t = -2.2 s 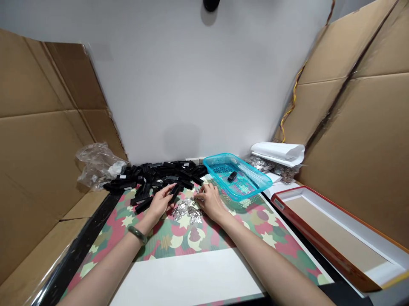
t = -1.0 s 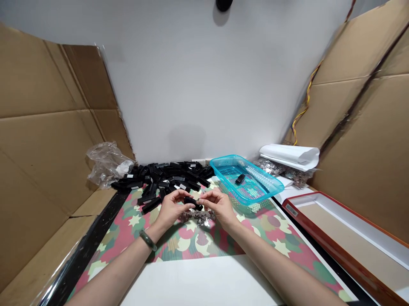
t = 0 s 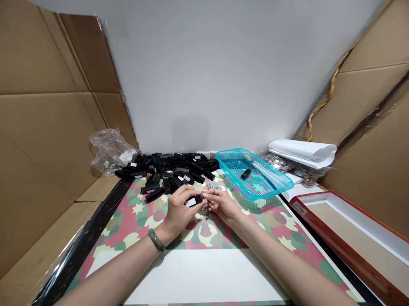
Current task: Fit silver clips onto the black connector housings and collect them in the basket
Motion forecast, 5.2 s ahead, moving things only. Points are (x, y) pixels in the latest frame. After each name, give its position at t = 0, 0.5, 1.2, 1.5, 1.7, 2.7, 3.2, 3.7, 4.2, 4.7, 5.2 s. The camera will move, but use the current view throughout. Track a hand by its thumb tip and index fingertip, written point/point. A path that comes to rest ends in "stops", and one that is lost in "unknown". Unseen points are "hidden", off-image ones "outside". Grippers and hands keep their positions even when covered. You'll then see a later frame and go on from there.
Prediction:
black connector housing with white label: (194, 201) (192, 200) (196, 197) (197, 197) (197, 198) (201, 199) (205, 201) stops
left hand: (206, 199)/(203, 195) (203, 198)/(200, 196) (198, 199)/(203, 193) (203, 201)/(204, 193) (205, 202)/(205, 193) (204, 203)/(205, 193) (203, 203)/(206, 195) (204, 199)/(203, 190) (199, 193)/(202, 194) (200, 193)/(203, 192) (199, 197)/(202, 188)
right hand: (202, 195)/(205, 195) (202, 196)/(204, 196) (201, 198)/(203, 197) (200, 199)/(204, 198) (200, 199)/(204, 199) (203, 197)/(201, 200) (203, 198)/(199, 201) (203, 199)/(200, 186) (203, 201)/(197, 189) (204, 202)/(197, 188) (201, 203)/(205, 195)

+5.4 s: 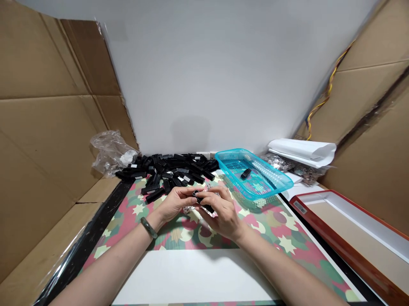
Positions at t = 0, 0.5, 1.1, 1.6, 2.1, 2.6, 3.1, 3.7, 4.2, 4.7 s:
black connector housing with white label: (204, 202) (205, 206) (205, 205) (206, 198) (205, 199) (206, 197) (206, 194) (205, 195) (205, 196) (197, 198)
left hand: (199, 200)/(203, 190) (199, 200)/(204, 192) (199, 202)/(204, 194) (199, 199)/(202, 189) (196, 198)/(199, 186) (197, 195)/(194, 183) (200, 198)/(198, 184) (197, 190)/(198, 189) (196, 191)/(197, 189) (201, 201)/(202, 191)
right hand: (201, 206)/(199, 205) (201, 207)/(194, 200) (203, 207)/(195, 200) (201, 203)/(202, 190) (202, 201)/(198, 194) (202, 200)/(199, 189) (201, 197)/(203, 192) (201, 198)/(203, 194) (200, 198)/(203, 191) (198, 200)/(199, 187)

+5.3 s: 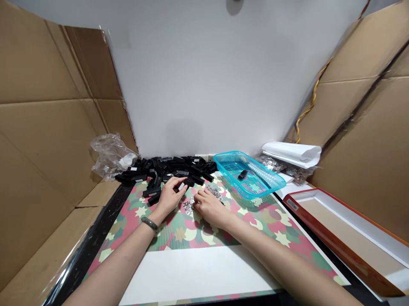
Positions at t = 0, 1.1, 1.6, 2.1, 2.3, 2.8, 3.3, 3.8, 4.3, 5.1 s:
black connector housing with white label: (181, 186) (195, 193) (197, 193) (205, 198) (206, 199) (206, 199) (207, 200) (206, 200) (203, 204) (207, 197)
left hand: (185, 185)/(187, 179) (196, 198)/(197, 193) (199, 196)/(196, 191) (202, 195)/(201, 189) (202, 195)/(201, 189) (202, 197)/(201, 192) (202, 197)/(203, 192) (198, 193)/(200, 192) (195, 198)/(197, 191) (202, 192)/(201, 192)
right hand: (194, 205)/(198, 210) (201, 191)/(200, 195) (201, 195)/(196, 194) (203, 199)/(198, 191) (204, 199)/(197, 192) (203, 199)/(197, 193) (204, 200)/(199, 192) (204, 200)/(198, 193) (201, 205)/(195, 201) (205, 189)/(200, 196)

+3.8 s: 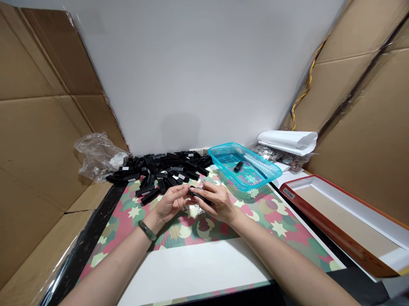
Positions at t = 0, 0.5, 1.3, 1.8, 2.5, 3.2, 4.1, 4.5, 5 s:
black connector housing with white label: (201, 196) (198, 200) (202, 193) (199, 194) (251, 170) stops
black connector housing with white label: hidden hidden hidden hidden hidden (181, 179) (183, 179) (186, 191) (185, 193)
left hand: (190, 190)/(193, 189) (188, 195)/(191, 187) (195, 188)/(195, 188) (192, 188)/(192, 191) (181, 182)/(179, 179) (186, 181)/(188, 176) (188, 178)/(190, 174) (193, 187)/(194, 182) (193, 189)/(194, 183)
right hand: (197, 196)/(190, 190) (195, 201)/(188, 198) (199, 185)/(194, 192) (198, 185)/(197, 195) (243, 157)/(243, 153) (203, 188)/(200, 192) (207, 191)/(203, 191) (202, 189)/(202, 189) (202, 191)/(203, 189)

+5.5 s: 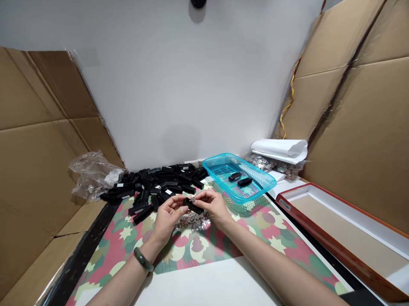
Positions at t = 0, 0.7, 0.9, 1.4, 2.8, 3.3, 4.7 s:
black connector housing with white label: (194, 207) (195, 205) (195, 206) (194, 207) (193, 211) (193, 212) (190, 219)
left hand: (189, 206)/(186, 198) (192, 210)/(189, 203) (192, 211)/(189, 204) (193, 212)/(189, 206) (189, 205)/(189, 200) (190, 209)/(190, 200) (185, 212)/(185, 203)
right hand: (192, 202)/(196, 201) (190, 205)/(192, 208) (190, 205)/(192, 208) (190, 205)/(193, 208) (191, 199)/(190, 198) (191, 201)/(190, 198) (188, 218)/(180, 216)

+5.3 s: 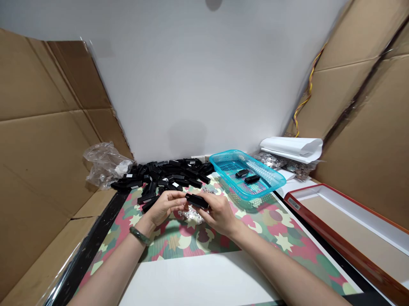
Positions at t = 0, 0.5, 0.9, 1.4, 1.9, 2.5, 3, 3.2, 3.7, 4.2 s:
black connector housing with white label: (197, 201) (197, 203) (196, 196) (195, 197) (195, 197) (178, 190) (180, 193) stops
small silver clip: hidden hidden hidden hidden hidden hidden hidden hidden (193, 208) (195, 200)
left hand: (188, 199)/(190, 196) (189, 204)/(186, 203) (190, 200)/(187, 194) (186, 192)/(188, 190) (186, 190)/(189, 190) (184, 191)/(184, 183) (188, 196)/(186, 186) (187, 195)/(187, 189) stops
right hand: (196, 205)/(192, 200) (196, 206)/(194, 204) (195, 205)/(194, 192) (197, 201)/(194, 193) (196, 201)/(194, 194) (193, 209)/(193, 207) (194, 210)/(193, 212) (191, 212)/(190, 210) (195, 208)/(193, 209) (195, 201)/(195, 200)

